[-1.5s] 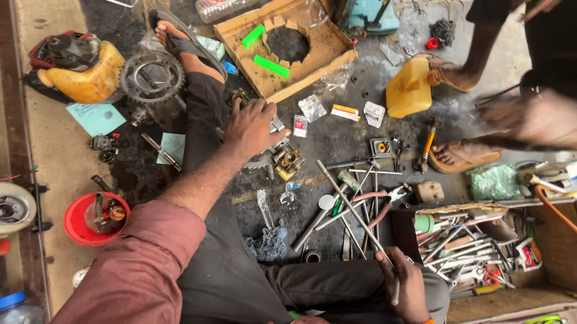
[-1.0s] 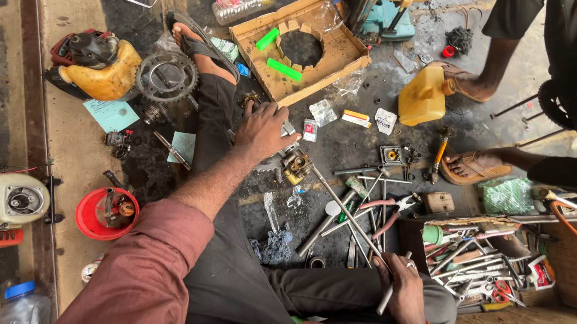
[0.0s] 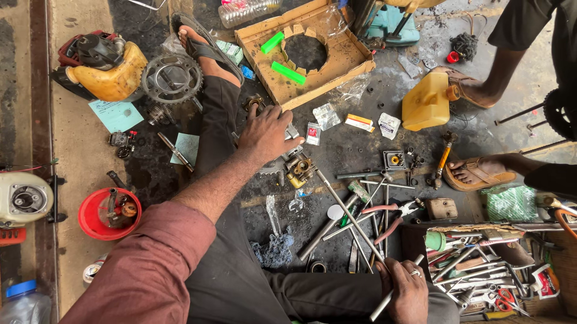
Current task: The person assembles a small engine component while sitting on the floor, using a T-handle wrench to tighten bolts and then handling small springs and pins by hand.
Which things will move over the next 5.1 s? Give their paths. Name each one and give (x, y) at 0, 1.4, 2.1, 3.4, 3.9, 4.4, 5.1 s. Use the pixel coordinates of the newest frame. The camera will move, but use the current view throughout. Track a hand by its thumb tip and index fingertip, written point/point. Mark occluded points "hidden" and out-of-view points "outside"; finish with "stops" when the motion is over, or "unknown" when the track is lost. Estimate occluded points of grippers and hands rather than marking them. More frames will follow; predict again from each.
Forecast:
long steel T-handle wrench: (354, 222) (354, 215) (338, 238) (339, 229) (338, 224) (344, 223) (344, 214)
left hand: (300, 142)/(285, 115) (303, 143)/(290, 114) (300, 139)/(286, 111) (301, 139)/(287, 111) (299, 138)/(287, 112) (292, 137)/(281, 101) (298, 130)/(270, 122)
right hand: (380, 265)/(388, 263) (392, 258)/(391, 271) (362, 277)/(367, 273) (361, 269)/(368, 269) (368, 261)/(368, 270) (371, 251)/(374, 240) (300, 166)/(279, 168)

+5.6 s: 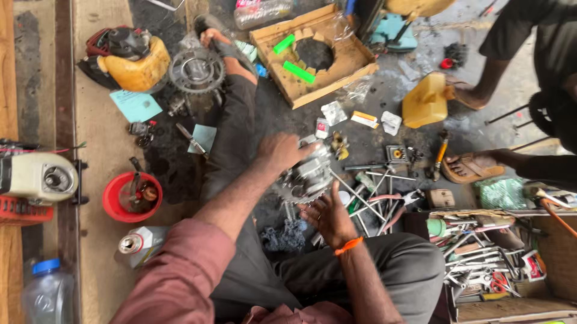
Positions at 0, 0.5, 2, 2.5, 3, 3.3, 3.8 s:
left hand: (319, 149)/(291, 150) (315, 146)/(290, 137) (307, 151)/(287, 136) (306, 150)/(287, 134) (310, 150)/(292, 136) stops
right hand: (338, 184)/(315, 192) (322, 189)/(327, 193) (315, 199)/(306, 209) (317, 197)/(306, 208) (314, 200)/(305, 207) (313, 200)/(304, 208) (317, 202)/(310, 214)

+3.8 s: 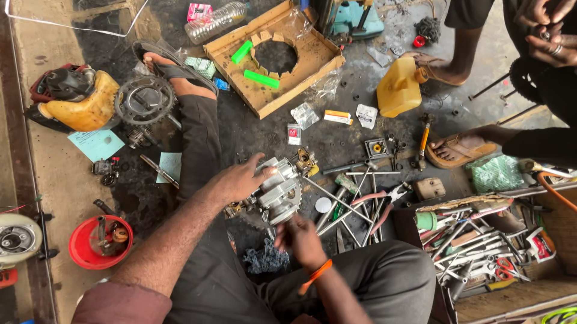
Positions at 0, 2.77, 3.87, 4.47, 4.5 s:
right hand: (288, 220)/(282, 233) (481, 315)/(487, 300) (468, 171)/(437, 171) outside/(543, 141) outside/(540, 142)

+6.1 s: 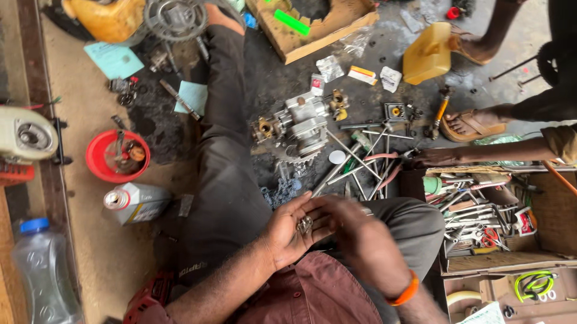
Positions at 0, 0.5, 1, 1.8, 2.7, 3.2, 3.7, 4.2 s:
bunch of small metal valve parts: (305, 225) (303, 229) (314, 233) (305, 225) (307, 232) (308, 235) stops
left hand: (305, 191)/(330, 200) (297, 183)/(337, 195) (327, 216)/(336, 215) (324, 225)/(330, 222) (320, 226)/(324, 230) (313, 210)/(334, 217) (299, 193)/(341, 206) (281, 183)/(347, 204)
right hand: (335, 238)/(315, 205) (315, 243)/(311, 227) (339, 234)/(338, 214) (339, 241)/(338, 224) (375, 240)/(369, 236) (352, 249)/(349, 236) (327, 255)/(324, 237) (313, 254)/(311, 236)

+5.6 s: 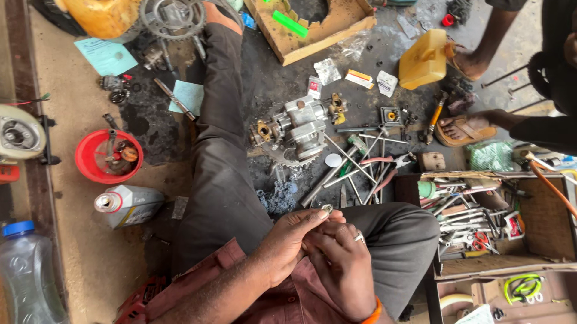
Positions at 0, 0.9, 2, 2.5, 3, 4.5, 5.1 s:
bunch of small metal valve parts: (325, 210) (309, 233) hidden (295, 241) (307, 246) hidden (271, 223)
left hand: (320, 213)/(336, 218) (328, 231)/(334, 232) (298, 205)/(312, 212) (301, 223)/(311, 229) (318, 220)/(330, 231) (318, 227)/(329, 230) (272, 216)/(276, 220)
right hand: (311, 250)/(313, 236) (337, 231)/(336, 223) (304, 245)/(304, 233) (327, 234)/(330, 223) (333, 247)/(330, 232) (349, 232)/(348, 223) (365, 241)/(366, 226)

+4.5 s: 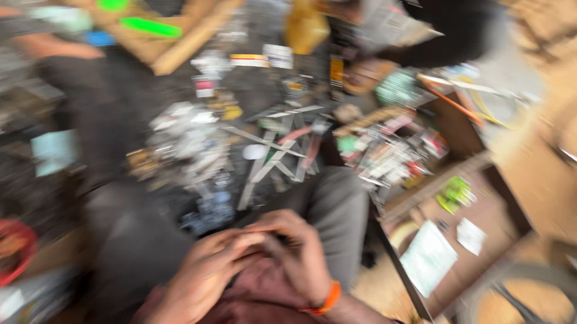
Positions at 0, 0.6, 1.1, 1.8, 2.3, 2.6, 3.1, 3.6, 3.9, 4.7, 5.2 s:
bunch of small metal valve parts: hidden (216, 240) (224, 232) (237, 217) (254, 232) (252, 240) (246, 242) (247, 259) (253, 274) outside (257, 314)
small metal ring: hidden (455, 218) (455, 218) (389, 212) (313, 206) (263, 226) (224, 233) (241, 259) (246, 273) hidden hidden
left hand: (236, 242)/(253, 237) (214, 234)/(222, 234) (211, 216)/(222, 225) (230, 218)/(241, 217) (252, 227)/(264, 230) (245, 240)/(259, 240) (238, 241)/(254, 244) (240, 270)/(238, 253) (249, 288)/(244, 270) outside outside/(249, 319)
right hand: (259, 240)/(254, 231) (282, 239)/(279, 224) (397, 228)/(396, 213) (433, 195)/(423, 186) (326, 211)/(308, 191) (277, 230)/(266, 219) (249, 257)/(242, 231) (265, 265)/(260, 250) (270, 281)/(267, 271) outside (269, 320)/(267, 306)

